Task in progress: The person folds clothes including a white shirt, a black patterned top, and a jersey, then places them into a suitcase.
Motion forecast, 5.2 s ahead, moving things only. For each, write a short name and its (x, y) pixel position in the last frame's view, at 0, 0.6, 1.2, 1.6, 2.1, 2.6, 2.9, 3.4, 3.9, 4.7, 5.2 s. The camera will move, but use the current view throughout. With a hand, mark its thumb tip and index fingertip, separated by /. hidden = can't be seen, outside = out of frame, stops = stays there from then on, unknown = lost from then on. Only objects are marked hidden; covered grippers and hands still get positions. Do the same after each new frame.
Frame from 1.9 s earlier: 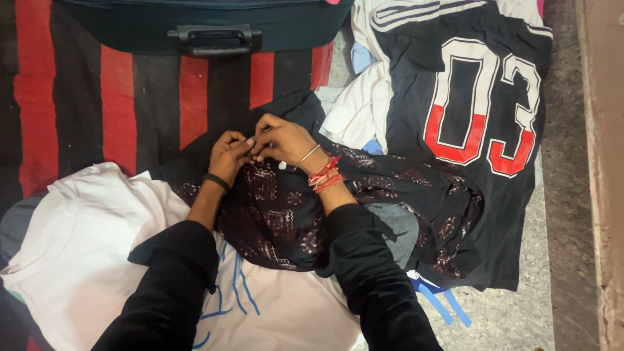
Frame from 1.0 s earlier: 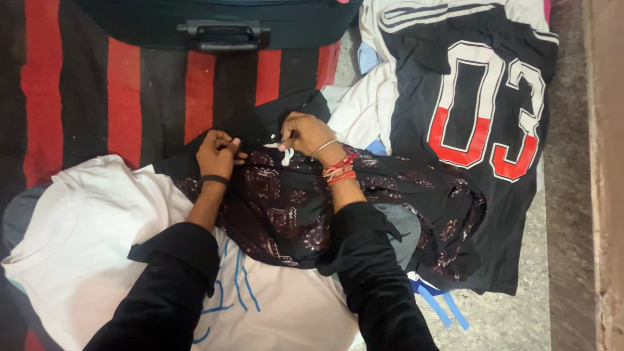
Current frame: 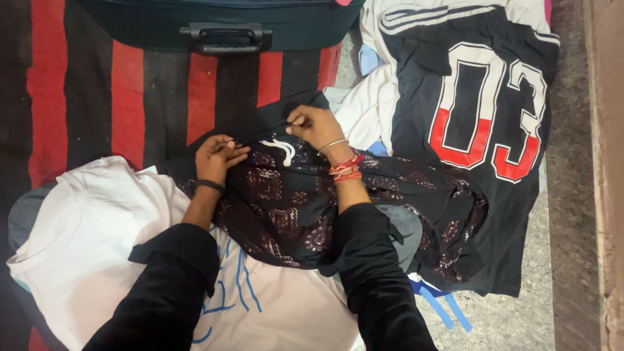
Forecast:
left hand: (231, 142)/(232, 139) (234, 141)/(236, 139) (230, 140)/(232, 139) (237, 143)/(245, 135) (256, 147)/(252, 137) (251, 144)/(249, 144) (249, 144)/(253, 134) (247, 147)/(249, 145) (244, 145)/(248, 138) (239, 147)/(243, 143) (230, 143)/(230, 136)
right hand: (289, 131)/(292, 121) (295, 131)/(291, 126) (296, 127)/(296, 123) (286, 129)/(278, 128) (280, 145)/(280, 138) (282, 144)/(281, 134) (281, 145)/(278, 135) (278, 139)/(279, 132) (278, 136)/(279, 132) (286, 134)/(287, 127) (283, 134)/(285, 126)

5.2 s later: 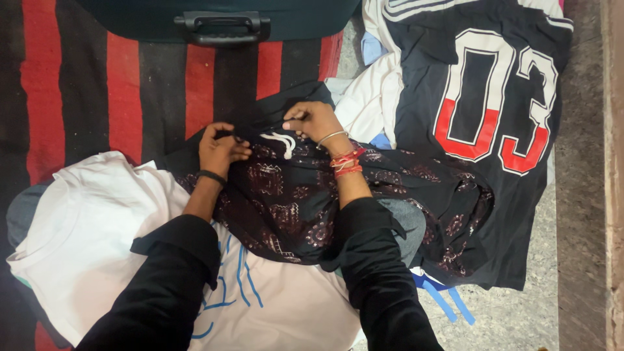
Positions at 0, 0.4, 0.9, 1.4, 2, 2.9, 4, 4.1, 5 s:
left hand: (232, 135)/(232, 129) (224, 139)/(235, 135) (220, 138)/(231, 129) (232, 131)/(237, 133) (228, 129)/(235, 127) (228, 130)/(233, 130) (254, 147)/(247, 129) (260, 150)/(253, 133) (252, 152)/(245, 147)
right hand: (285, 126)/(288, 118) (292, 121)/(291, 118) (285, 137)/(283, 128) (271, 143)/(270, 129) (288, 134)/(290, 128) (293, 134)/(294, 127) (296, 130)/(299, 121) (295, 140)/(292, 115) (291, 126)/(295, 124)

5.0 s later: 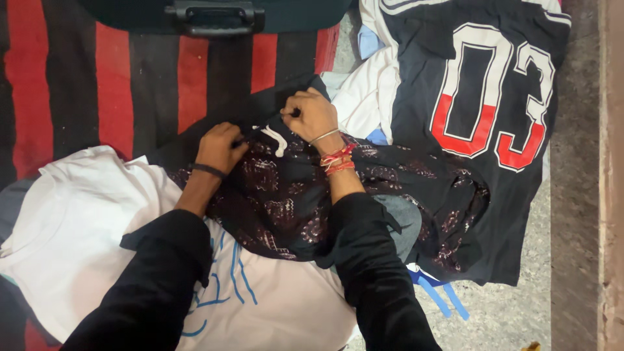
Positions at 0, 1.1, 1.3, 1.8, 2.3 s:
black patterned garment with white drawstring: (291, 193) (296, 176) (288, 185) (365, 104) (411, 79)
left hand: (246, 144)/(239, 138) (195, 157)/(183, 147) (181, 144)/(169, 136) outside outside
right hand: (285, 117)/(289, 115) (347, 100)/(358, 88) (325, 148)/(329, 120) (617, 49)/outside outside

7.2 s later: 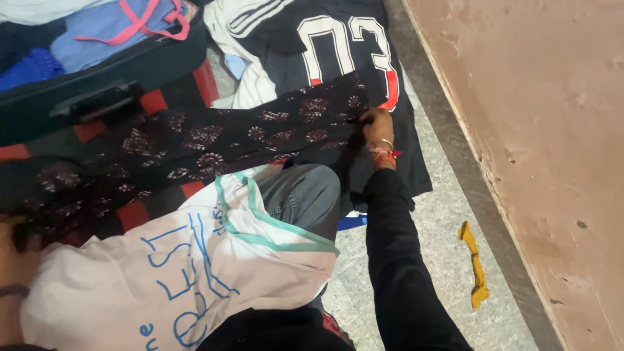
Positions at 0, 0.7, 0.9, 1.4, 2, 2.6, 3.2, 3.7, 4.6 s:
black patterned garment with white drawstring: (195, 146) (216, 138) (204, 139) (143, 148) (137, 154) (130, 171) (118, 174) (62, 183) (37, 160)
right hand: (367, 124)/(363, 116) (389, 94)/(395, 93) (359, 116)/(377, 118) (251, 126)/(240, 108) (264, 132)/(279, 123) (277, 107)/(286, 93) (233, 147)/(255, 136) (72, 218)/(71, 180) (172, 146)/(143, 149)

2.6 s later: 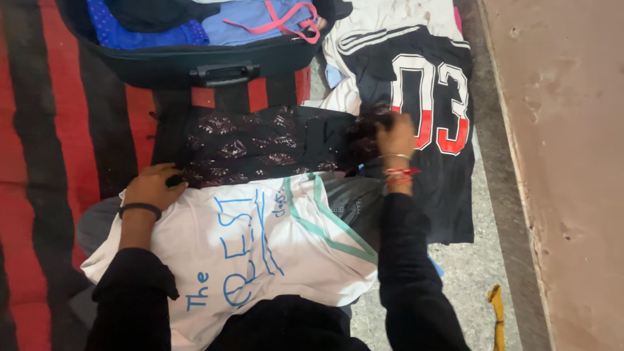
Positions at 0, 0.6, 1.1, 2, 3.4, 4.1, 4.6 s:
black patterned garment with white drawstring: (263, 144) (246, 144) (210, 138) (242, 117) outside (158, 7) (168, 12)
left hand: (185, 184)/(178, 170) (185, 180)/(180, 170) (185, 181)/(176, 161) (231, 147)/(224, 125) (159, 18)/outside (155, 72)/(160, 12) (165, 59)/(168, 20)
right hand: (378, 124)/(391, 114) (324, 147)/(344, 143) (191, 168)/(199, 137) (297, 133)/(266, 128) (235, 37)/(240, 39) (201, 68)/outside (208, 71)/(176, 10)

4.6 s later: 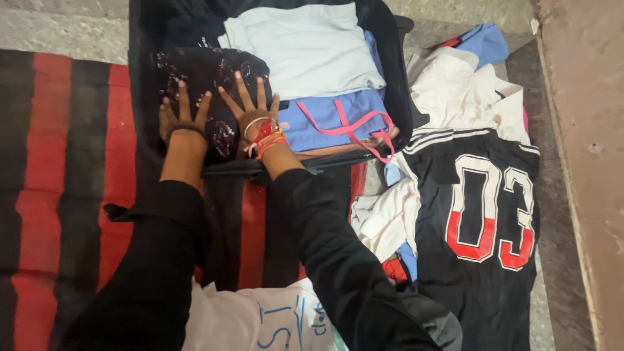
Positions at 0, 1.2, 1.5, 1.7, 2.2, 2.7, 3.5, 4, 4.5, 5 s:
black patterned garment with white drawstring: (213, 96) (188, 86) stops
black number 03 jersey: (483, 242) (483, 246) (490, 248) (492, 259) (484, 264) (490, 282) outside outside outside outside
left hand: (200, 130)/(208, 92) (288, 342)/(278, 327) (293, 344)/(283, 337) (295, 345)/(285, 338) (295, 350)/(288, 342) (297, 347)/(289, 339) (322, 348)/(315, 319) outside outside (82, 309)/(61, 277)
right hand: (245, 149)/(220, 89) (410, 222)/(413, 219) (438, 217)/(437, 216) (432, 225)/(434, 222) (436, 241)/(439, 236) (434, 246)/(441, 243) outside outside outside outside/(589, 337)

